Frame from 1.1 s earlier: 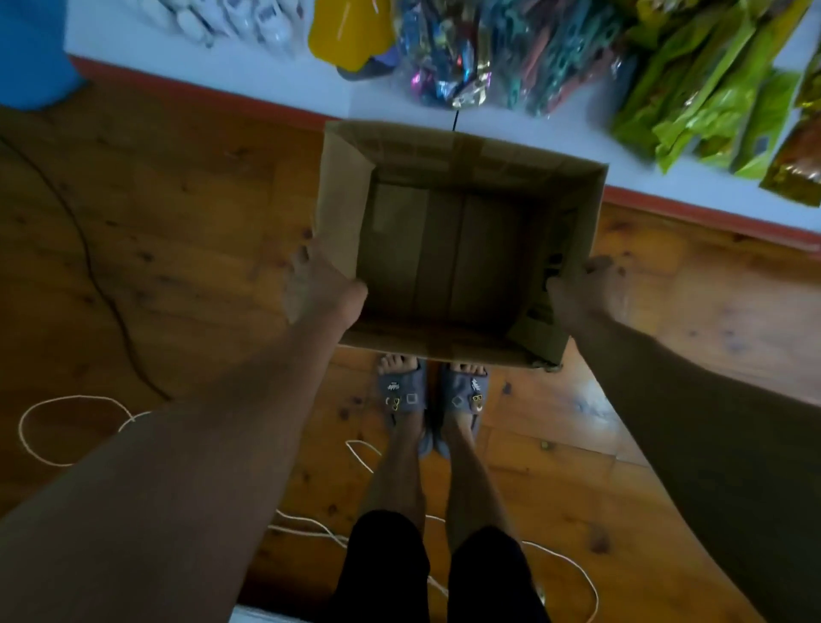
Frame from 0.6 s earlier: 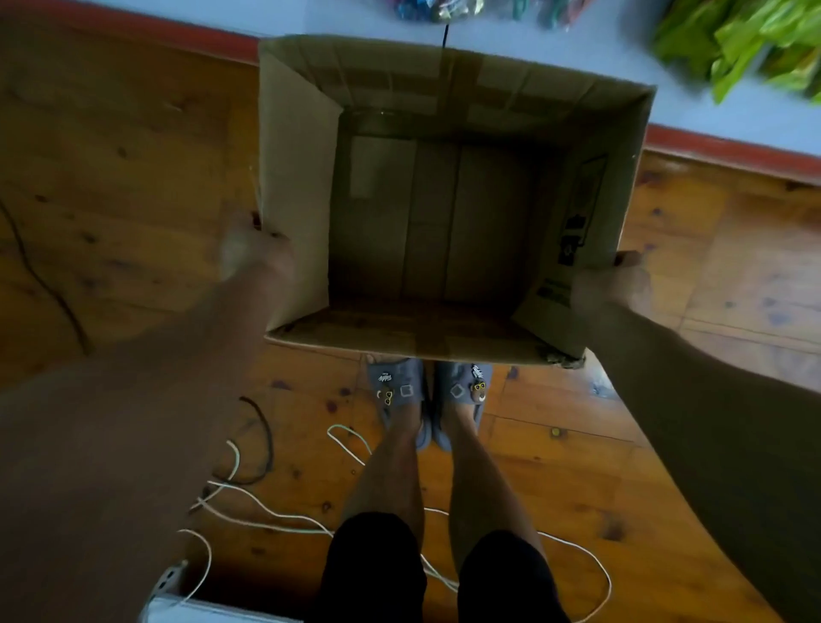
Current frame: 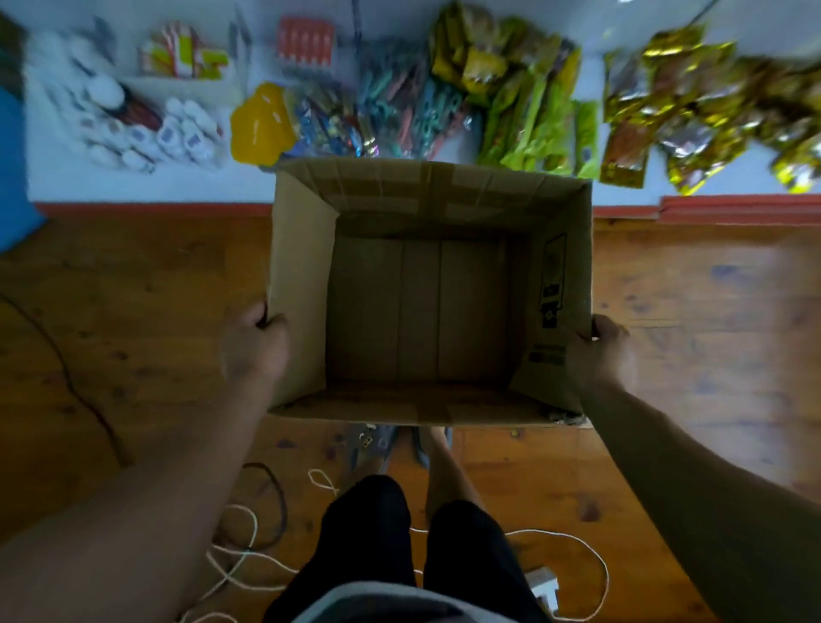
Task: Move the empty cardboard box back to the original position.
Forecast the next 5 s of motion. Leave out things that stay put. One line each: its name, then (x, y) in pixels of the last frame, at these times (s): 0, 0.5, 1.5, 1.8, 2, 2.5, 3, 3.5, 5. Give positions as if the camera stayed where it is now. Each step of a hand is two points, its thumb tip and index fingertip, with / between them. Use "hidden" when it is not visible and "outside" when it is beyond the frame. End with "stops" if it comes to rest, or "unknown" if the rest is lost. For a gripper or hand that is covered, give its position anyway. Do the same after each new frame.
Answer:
empty open cardboard box: (430, 295) outside outside outside outside outside outside outside outside
left hand: (280, 316)/(284, 311) (544, 252)/(490, 217) outside outside outside outside outside outside outside
right hand: (564, 325)/(568, 324) outside unknown

